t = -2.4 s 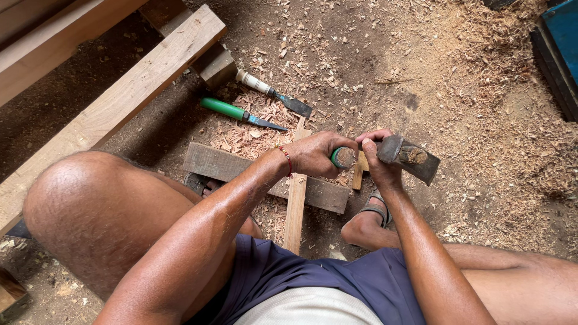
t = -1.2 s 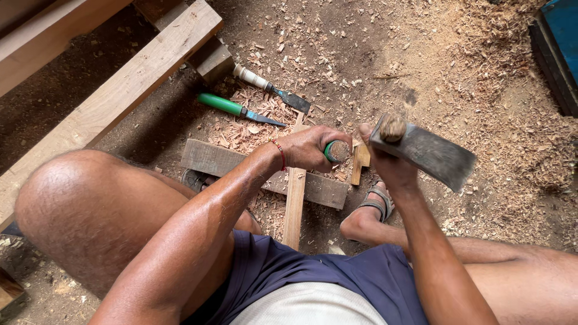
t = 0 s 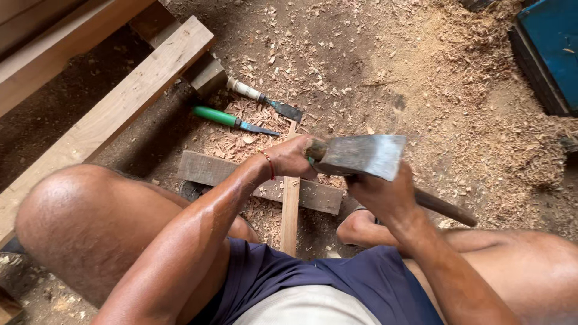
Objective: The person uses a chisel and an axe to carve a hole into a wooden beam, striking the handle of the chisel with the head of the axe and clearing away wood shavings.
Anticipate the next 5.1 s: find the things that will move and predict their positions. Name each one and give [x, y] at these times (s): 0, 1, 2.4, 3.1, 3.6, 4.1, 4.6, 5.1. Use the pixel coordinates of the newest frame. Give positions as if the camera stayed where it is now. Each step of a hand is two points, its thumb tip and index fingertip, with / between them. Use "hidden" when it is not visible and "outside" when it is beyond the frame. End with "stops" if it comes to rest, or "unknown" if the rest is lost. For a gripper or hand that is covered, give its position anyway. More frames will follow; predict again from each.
green-handled chisel with worn wooden butt: [313, 161] hidden [330, 119] [334, 149] stops
steel-headed axe with wooden handle: [361, 161] [373, 177] [383, 215] [378, 209] [378, 210] [378, 208] stops
left hand: [315, 174]/[331, 163] [313, 175]/[333, 160] [334, 145]/[348, 131] [327, 171]/[350, 148] stops
right hand: [349, 166]/[353, 156] [348, 166]/[355, 157] [336, 194]/[338, 202] [321, 201]/[330, 204] stops

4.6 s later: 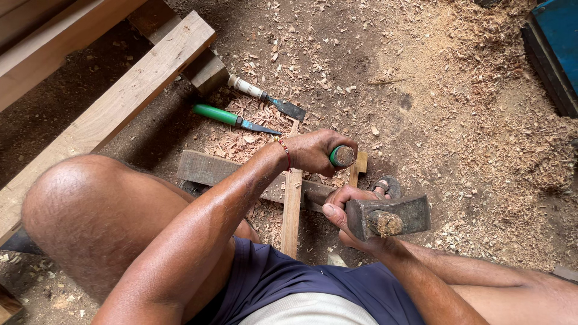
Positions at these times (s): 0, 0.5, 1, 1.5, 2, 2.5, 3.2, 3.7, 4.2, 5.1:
green-handled chisel with worn wooden butt: [341, 156] [342, 158] [341, 156] [341, 156] [338, 154] [330, 159] hidden hidden hidden [331, 155]
steel-headed axe with wooden handle: [386, 218] [386, 214] [385, 213] [386, 213] [386, 211] [382, 164] [362, 165] [366, 162] [391, 189] [436, 167]
left hand: [333, 177]/[356, 159] [332, 177]/[358, 154] [331, 176]/[354, 159] [331, 176]/[355, 156] [329, 176]/[354, 154] [330, 171]/[339, 165] [325, 175]/[343, 161] [323, 172]/[335, 163] [323, 164]/[335, 149] [326, 172]/[344, 156]
right hand: [325, 209]/[334, 211] [325, 207]/[333, 210] [324, 207]/[333, 210] [324, 208]/[332, 210] [326, 204]/[338, 207] [366, 166]/[368, 160] [347, 171]/[354, 161] [343, 167]/[355, 155] [351, 165]/[373, 149] [367, 175]/[381, 173]

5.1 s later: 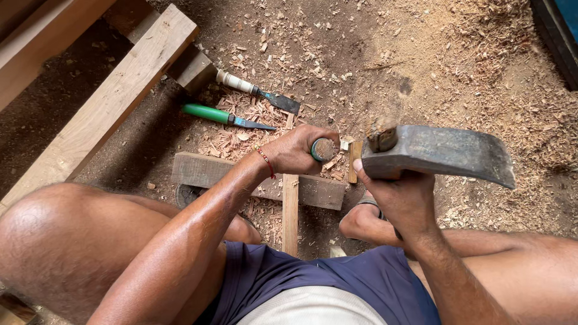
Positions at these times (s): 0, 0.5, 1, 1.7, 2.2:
green-handled chisel with worn wooden butt: [322, 150] [312, 156] [316, 151] [322, 142] [324, 152]
steel-headed axe with wooden handle: [426, 155] [375, 162] [342, 163] [430, 156] [418, 159]
left hand: [319, 167]/[336, 150] [331, 173]/[334, 160] [316, 177]/[328, 152] [321, 163]/[336, 144] [320, 171]/[338, 152]
right hand: [358, 168]/[372, 165] [344, 167]/[353, 149] [334, 171]/[343, 153] [363, 173]/[376, 160] [357, 175]/[367, 160]

